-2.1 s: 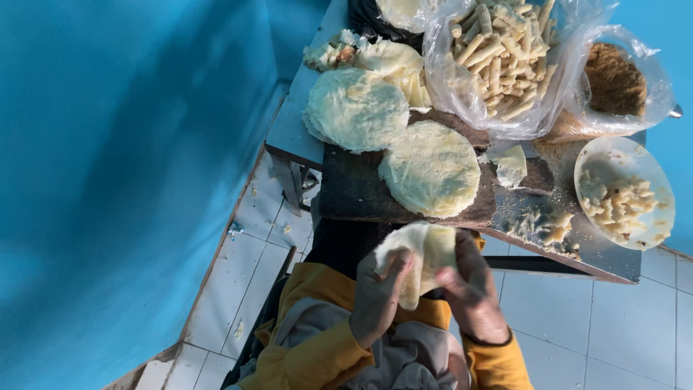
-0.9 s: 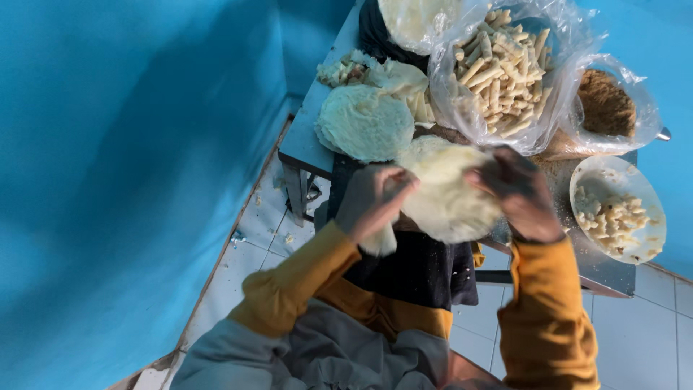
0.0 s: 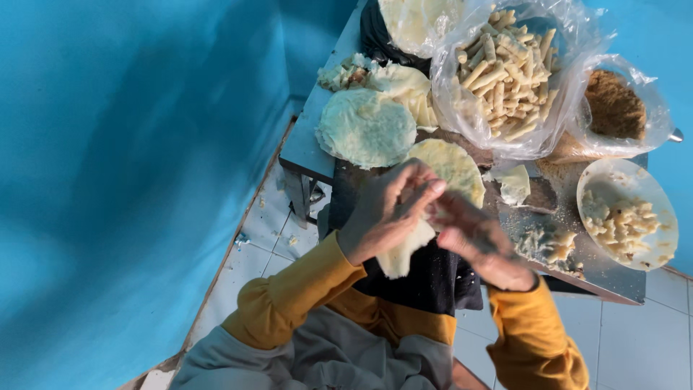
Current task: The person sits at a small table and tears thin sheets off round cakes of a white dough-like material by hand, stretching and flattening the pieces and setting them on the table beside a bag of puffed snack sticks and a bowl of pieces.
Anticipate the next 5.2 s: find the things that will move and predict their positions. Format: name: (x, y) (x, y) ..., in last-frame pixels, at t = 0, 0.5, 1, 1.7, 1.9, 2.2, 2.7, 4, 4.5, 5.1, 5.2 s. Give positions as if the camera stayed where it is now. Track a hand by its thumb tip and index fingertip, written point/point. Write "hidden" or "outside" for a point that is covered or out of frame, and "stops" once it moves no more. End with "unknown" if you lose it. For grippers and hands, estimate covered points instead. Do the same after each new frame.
thin round dough sheet: (403, 243) (441, 231) (467, 134) (457, 180) (438, 182) stops
thin round dough sheet: hidden hidden hidden hidden hidden (370, 123) (373, 102) (440, 212) (441, 264) (463, 242) (448, 248)
left hand: (438, 187)/(432, 183) (440, 219)/(424, 217) (442, 149)/(441, 153) (413, 199)/(415, 197) (363, 123)/(338, 105) (362, 105)/(338, 91) (364, 99)/(347, 73) (414, 194)/(417, 191) (427, 237)/(444, 225) (438, 242)/(435, 226) (435, 240)/(436, 226)
right hand: (439, 225)/(438, 192) (495, 223)/(499, 213) (494, 169)/(489, 168) (475, 219)/(469, 214) (475, 203)/(468, 186) (383, 174)/(385, 135) (357, 132)/(372, 118) (486, 217)/(481, 201) (465, 244)/(462, 232) (504, 229)/(510, 217) (493, 225)/(500, 213)

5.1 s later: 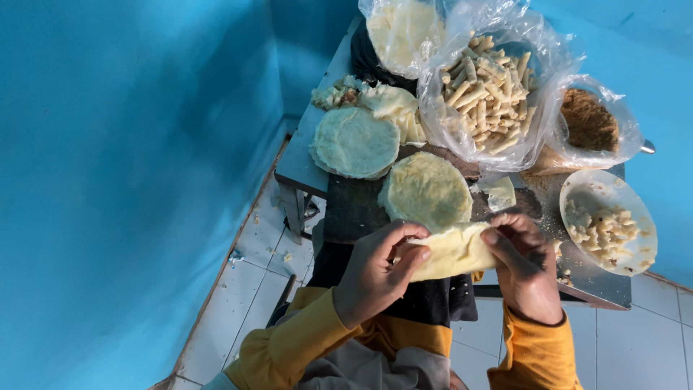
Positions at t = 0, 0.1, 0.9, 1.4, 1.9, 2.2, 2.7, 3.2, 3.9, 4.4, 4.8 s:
thin round dough sheet: (450, 251) (436, 256) (413, 257) (415, 277) (408, 292) (405, 284) (400, 267) (420, 324) (430, 208) (429, 198) (432, 197)
thin round dough sheet: hidden hidden hidden hidden hidden (430, 289) (476, 266) (453, 331) (495, 240) (492, 221) (522, 227)
left hand: (426, 251)/(423, 237) (424, 250)/(424, 236) (424, 280)/(411, 273) (412, 277)/(408, 271) (406, 282)/(403, 262) (383, 265)/(397, 269) (364, 253)/(379, 253) (426, 286)/(434, 294) (420, 172)/(414, 169) (405, 160)/(403, 161) (436, 223)/(436, 181)
right hand: (488, 237)/(493, 226) (478, 234)/(484, 223) (429, 285)/(429, 276) (436, 284)/(428, 269) (427, 287)/(432, 274) (449, 282)/(454, 269) (508, 271)/(519, 256) (460, 323)/(425, 284) (480, 197)/(476, 195) (460, 176)/(459, 175) (516, 194)/(506, 188)

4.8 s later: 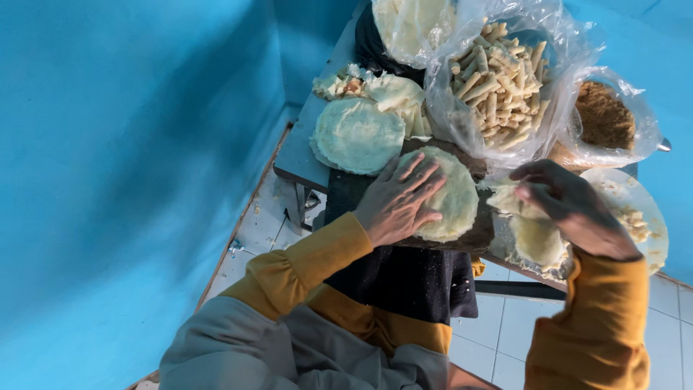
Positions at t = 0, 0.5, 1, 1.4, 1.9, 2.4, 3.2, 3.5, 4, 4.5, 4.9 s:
thin round dough sheet: (531, 225) (468, 246) (463, 249) (451, 254) (425, 251) (427, 267) (438, 284) (427, 276) (436, 266) (432, 252) (457, 276)
left hand: (441, 219)/(442, 176) (450, 237)/(453, 223) (440, 261)/(446, 240) (423, 261)/(427, 236) (422, 274)/(435, 240) (448, 330)/(459, 274) (425, 269)/(432, 275) (414, 239)/(424, 245) (428, 260)/(429, 232) (413, 239)/(409, 216) (463, 324)/(452, 274)
right hand: (526, 191)/(515, 184) (498, 218)/(495, 204) (506, 222)/(508, 209) (490, 233)/(493, 218) (458, 271)/(457, 252) (460, 278)/(450, 255) (479, 269)/(466, 252) (462, 267)/(456, 255) (486, 255)/(464, 243) (462, 288)/(451, 272) (470, 290)/(465, 265)

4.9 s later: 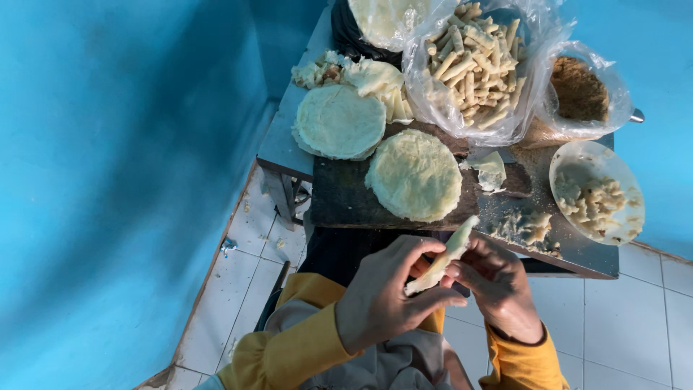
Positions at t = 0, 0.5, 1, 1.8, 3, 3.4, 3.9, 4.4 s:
thin round dough sheet: (444, 257) (432, 243) (418, 248) (447, 236) (437, 201) (417, 178) (418, 179) (418, 157)
thin round dough sheet: hidden hidden hidden (378, 242) (363, 234) (360, 200) (387, 172) (411, 217)
left hand: (451, 302)/(437, 254) (426, 252)/(421, 247) (410, 239)/(414, 250) (352, 234)/(366, 220) (398, 189)/(397, 187) (389, 159)/(380, 151) (398, 170)/(388, 155) (430, 186)/(442, 173)
right hand: (457, 270)/(452, 246) (462, 249)/(443, 240) (448, 249)/(452, 235) (486, 212)/(470, 202) (464, 185)/(460, 176) (442, 162)/(443, 153) (448, 175)/(456, 153) (424, 216)/(426, 189)

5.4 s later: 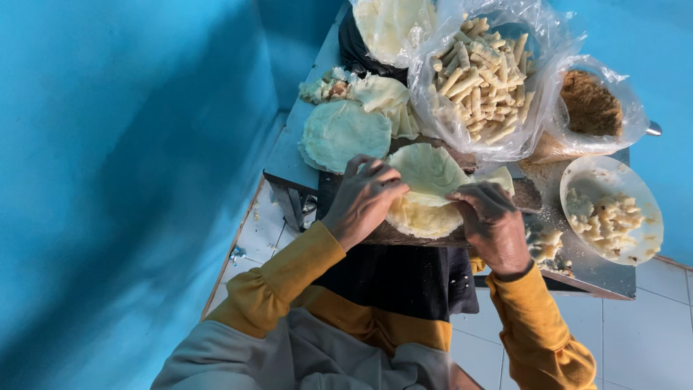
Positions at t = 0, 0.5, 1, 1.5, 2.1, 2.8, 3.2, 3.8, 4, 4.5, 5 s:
stack of round dough wrappers: (345, 135) (345, 135) (345, 135) (349, 128) (417, 200) (414, 217) (393, 215) (384, 216) (387, 217) (394, 230) (395, 223)
thin round dough sheet: (428, 175) (420, 192) stops
left hand: (398, 190)/(404, 190) (392, 214)/(400, 203) (367, 174)/(370, 165) (353, 112)/(341, 95) (412, 179)/(407, 162) (393, 222)/(395, 224) (402, 246)/(392, 219) (402, 254)/(396, 231) (404, 258)/(400, 235) (397, 250)/(394, 233) (391, 238)/(397, 230)
right hand: (456, 207)/(453, 198) (460, 226)/(444, 217) (424, 219)/(414, 187) (420, 220)/(413, 187) (457, 173)/(457, 150) (446, 193)/(454, 165) (403, 268)/(419, 218) (421, 259)/(429, 240) (426, 251)/(430, 238) (431, 246)/(427, 239) (419, 267)/(425, 239)

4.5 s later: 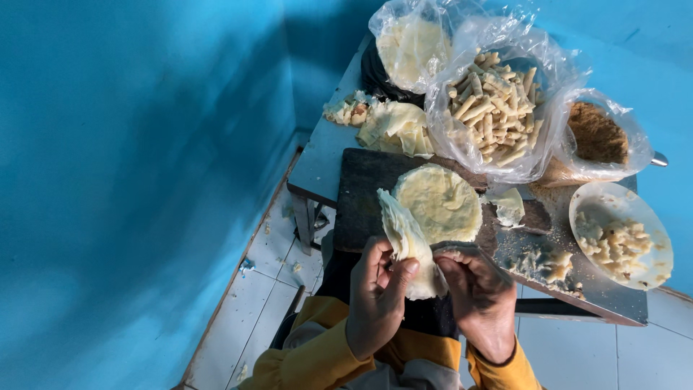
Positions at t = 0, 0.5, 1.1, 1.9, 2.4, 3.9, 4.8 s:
stack of round dough wrappers: (409, 244) (410, 236) (423, 255) (448, 223) (386, 137) stops
thin round dough sheet: hidden hidden (393, 233) (353, 242) (352, 186) (437, 208) (426, 209)
left hand: (411, 263)/(409, 247) (406, 251)/(411, 244) (411, 256)/(419, 252) (320, 229)/(331, 220) (341, 157)/(360, 158) (407, 227)/(413, 222) (372, 131)/(345, 119)
right hand: (443, 262)/(440, 255) (432, 281)/(437, 255) (439, 263)/(443, 247) (491, 215)/(494, 198) (403, 145)/(415, 108) (465, 238)/(458, 227) (423, 228)/(432, 184)

